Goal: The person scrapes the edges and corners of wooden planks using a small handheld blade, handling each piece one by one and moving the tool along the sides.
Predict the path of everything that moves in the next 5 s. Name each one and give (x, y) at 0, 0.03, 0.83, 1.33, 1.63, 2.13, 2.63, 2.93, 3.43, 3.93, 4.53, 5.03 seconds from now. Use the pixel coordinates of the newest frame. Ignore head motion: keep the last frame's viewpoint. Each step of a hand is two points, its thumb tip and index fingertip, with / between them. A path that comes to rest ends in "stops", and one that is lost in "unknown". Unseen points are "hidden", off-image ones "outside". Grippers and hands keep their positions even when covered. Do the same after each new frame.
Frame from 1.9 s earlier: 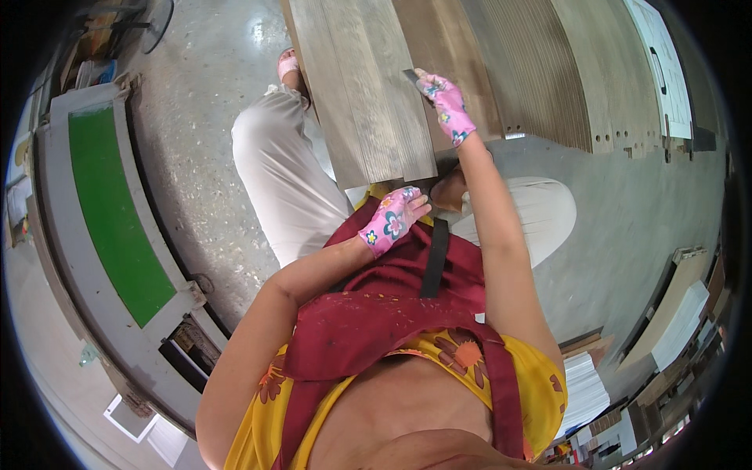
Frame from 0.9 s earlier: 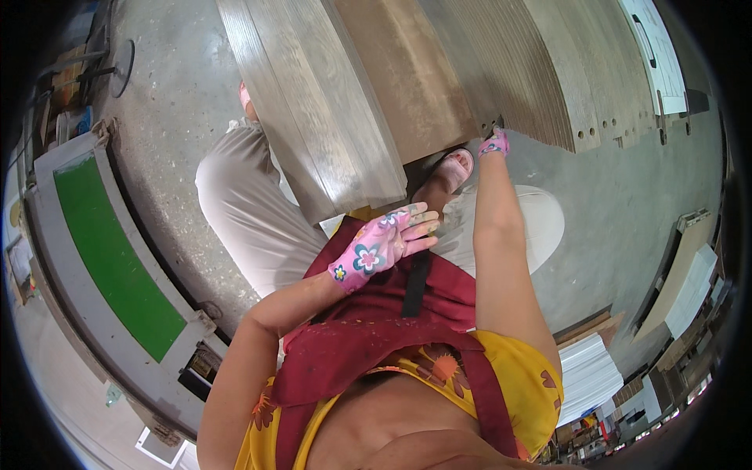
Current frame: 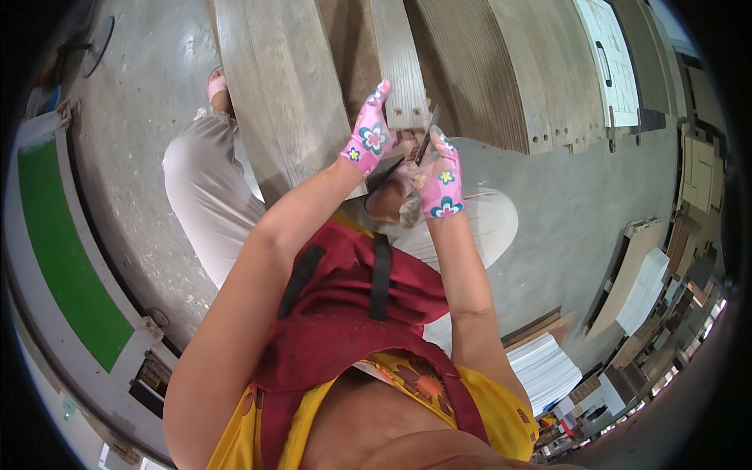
small dark metal scraper blade: (427, 136) (428, 137) (432, 188) (453, 180) (500, 215) (410, 157) (418, 156) (364, 233) (356, 243) (363, 191) (388, 133) (536, 28)
narrow grey-brown wooden plank with drilled holes: (396, 47) (396, 49) (346, 97) (385, 122) (466, 183) (454, 131) (455, 125) (447, 129) (442, 142) (443, 148) (376, 146) (385, 117)
left hand: (391, 86)/(410, 87) (392, 83)/(413, 83) (288, 252)/(301, 179) (286, 372)/(290, 278) (369, 292)/(420, 243) (290, 194)/(371, 205) (298, 191)/(384, 195) (299, 181)/(367, 188) (300, 186)/(372, 200) (316, 297)/(329, 249) (230, 308)/(235, 302) (197, 289)/(208, 279)
right hand: (437, 130)/(425, 121) (438, 131)/(427, 120) (442, 182)/(436, 178) (459, 180)/(457, 171) (502, 217)/(505, 204) (427, 176)/(429, 162) (429, 178)/(424, 163) (397, 244)/(375, 232) (391, 246)/(378, 233) (389, 199)/(378, 188) (435, 132)/(428, 127) (540, 42)/(537, 39)

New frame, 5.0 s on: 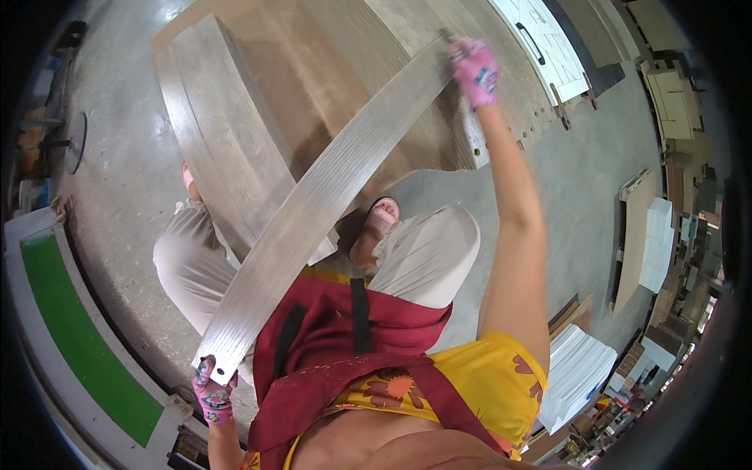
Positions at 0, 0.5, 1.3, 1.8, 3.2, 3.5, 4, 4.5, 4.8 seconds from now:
small dark metal scraper blade: (448, 39) (428, 46) (526, 155) (268, 233) (387, 122) (391, 128) (398, 140) (337, 172) (461, 121)
narrow grey-brown wooden plank with drilled holes: (334, 176) (334, 177) (319, 207) (329, 168) (294, 216) (293, 239) (276, 273) (314, 228) (327, 220)
left hand: (204, 360)/(213, 351) (196, 350)/(207, 344) (176, 370)/(150, 349) (167, 351)/(154, 324) (154, 336)/(168, 312) (154, 346)/(184, 316) (156, 354)/(188, 320) (169, 347)/(201, 319) (191, 347)/(200, 318)
right hand: (455, 52)/(453, 50) (431, 58)/(429, 50) (527, 152)/(529, 146) (303, 238)/(294, 228) (395, 133)/(395, 122) (221, 337)/(213, 327) (386, 156)/(392, 145) (351, 192)/(353, 184) (453, 154)/(453, 144)

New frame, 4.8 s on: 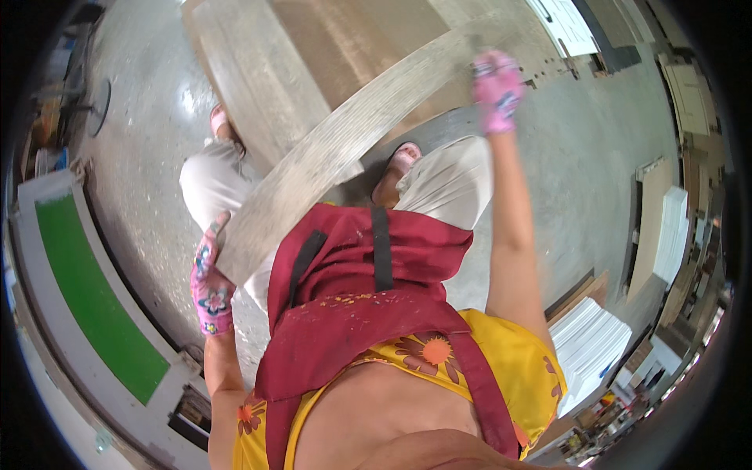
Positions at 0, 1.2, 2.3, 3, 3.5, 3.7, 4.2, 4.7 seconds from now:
small dark metal scraper blade: (477, 47) (415, 96) (384, 101) (383, 103) (373, 108) (369, 115) (492, 90) (506, 93)
narrow grey-brown wooden plank with drilled holes: (358, 123) (378, 126) (237, 110) (256, 129) (258, 138) (262, 123) (236, 93) (236, 93)
left hand: (207, 243)/(221, 218) (276, 242)/(273, 223) (229, 129)/(236, 127) (240, 130)/(228, 129) (258, 135)/(244, 132) (258, 135)/(246, 129) (296, 126)/(273, 108) (467, 85)/(450, 74)
right hand: (471, 73)/(472, 67) (427, 107)/(423, 103) (387, 97)/(385, 93) (385, 98)/(382, 95) (376, 105)/(374, 102) (371, 115)/(368, 113) (496, 88)/(495, 84) (513, 93)/(513, 91)

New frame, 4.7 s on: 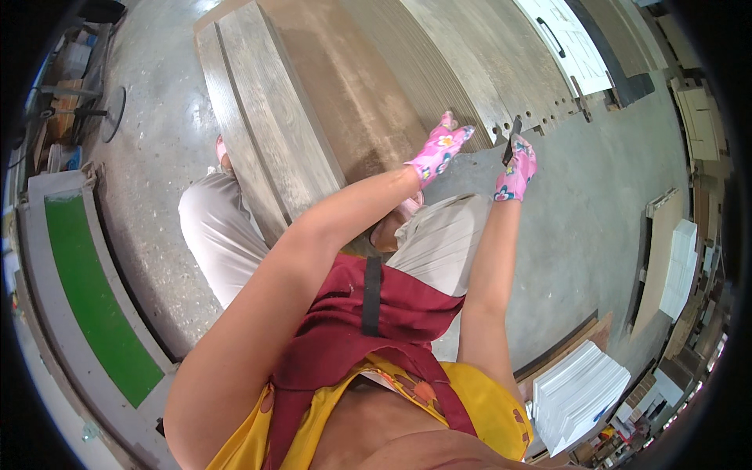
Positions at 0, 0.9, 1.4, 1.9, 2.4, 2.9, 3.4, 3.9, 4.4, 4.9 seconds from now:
small dark metal scraper blade: (512, 140) (438, 136) (445, 188) (333, 259) (422, 159) (480, 96) (512, 62) (482, 57) (471, 71) (556, 143)
narrow grey-brown wooden plank with drilled holes: (456, 61) (388, 77) (430, 128) (414, 152) (417, 143) (398, 153) (384, 178) (367, 158) (350, 161) (375, 164)
left hand: (470, 133)/(454, 119) (393, 233)/(393, 182) (358, 317)/(366, 260) (260, 230)/(327, 225) (264, 224)/(332, 224) (305, 258)/(332, 233) (231, 325)/(241, 302) (198, 301)/(210, 294) (215, 301)/(198, 285) (199, 293)/(199, 281)
right hand: (520, 140)/(520, 137) (453, 127)/(440, 123) (464, 182)/(456, 171) (359, 271)/(353, 265) (369, 230)/(374, 225) (404, 173)/(403, 159) (509, 71)/(512, 68) (497, 67)/(494, 66) (485, 90)/(483, 82) (559, 143)/(562, 140)

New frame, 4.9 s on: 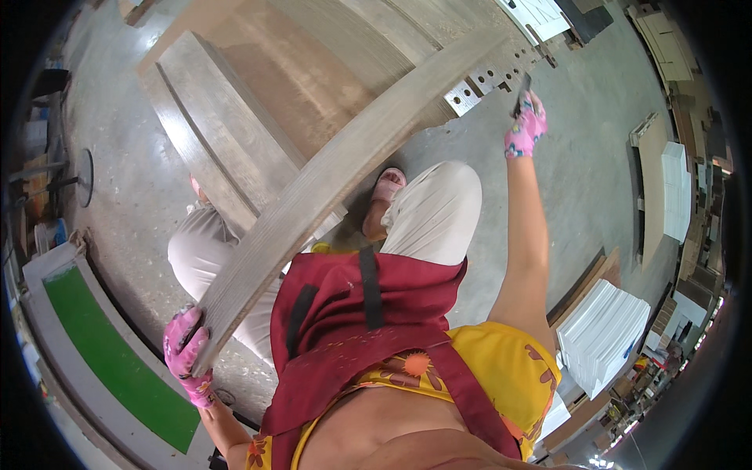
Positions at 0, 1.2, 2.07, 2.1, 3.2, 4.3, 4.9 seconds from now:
small dark metal scraper blade: (522, 94) (416, 70) (410, 81) (384, 100) (420, 135) (232, 136) (281, 164)
narrow grey-brown wooden plank with drilled holes: (341, 164) (328, 156) (298, 192) (295, 197) (302, 248) (208, 186) (233, 187)
left hand: (209, 337)/(205, 328) (177, 305)/(170, 284) (168, 305)/(177, 281) (169, 306)/(179, 282) (230, 322)/(226, 296) (298, 254)/(284, 237) (266, 247)/(239, 235)
right hand: (525, 93)/(527, 89) (437, 85)/(429, 73) (419, 93)/(424, 87) (393, 112)/(399, 104) (427, 137)/(423, 131) (237, 144)/(234, 138) (284, 171)/(282, 165)

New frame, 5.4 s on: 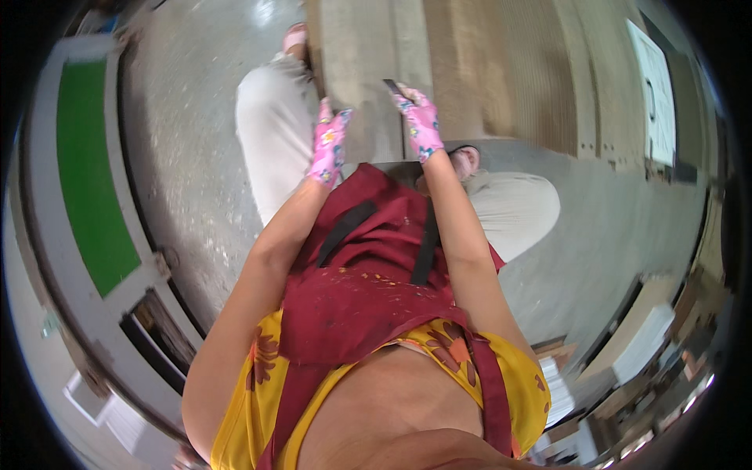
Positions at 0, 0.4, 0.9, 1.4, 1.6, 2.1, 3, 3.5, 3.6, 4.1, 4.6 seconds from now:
small dark metal scraper blade: (395, 89) (563, 123) (577, 141) (573, 138) (557, 140) (495, 98) (473, 183) (577, 110) (485, 141) (610, 95) (613, 82)
narrow grey-brown wooden plank with drilled holes: (342, 65) (419, 18) stops
narrow grey-brown wooden plank with drilled holes: (378, 65) (415, 27) stops
narrow grey-brown wooden plank with drilled holes: (579, 65) (579, 65) (574, 72) (567, 57) (556, 53) (502, 59) (528, 147) (527, 140) (524, 133) (479, 139) (472, 100)
left hand: (345, 112)/(328, 101) (377, 109)/(362, 81) (515, 135)/(521, 127) (561, 138)/(561, 133) (551, 142)/(551, 131) (436, 210)/(445, 173) (394, 183)/(415, 183) (391, 166)/(422, 172) (400, 183)/(414, 173) (288, 245)/(290, 218) (254, 192)/(256, 184)
right hand: (396, 96)/(397, 88) (556, 130)/(560, 126) (580, 149)/(583, 146) (574, 148)/(575, 144) (558, 147)/(558, 144) (494, 107)/(494, 97) (487, 201)/(489, 189) (566, 126)/(566, 121) (494, 155)/(494, 149) (607, 97)/(607, 96) (612, 89)/(611, 89)

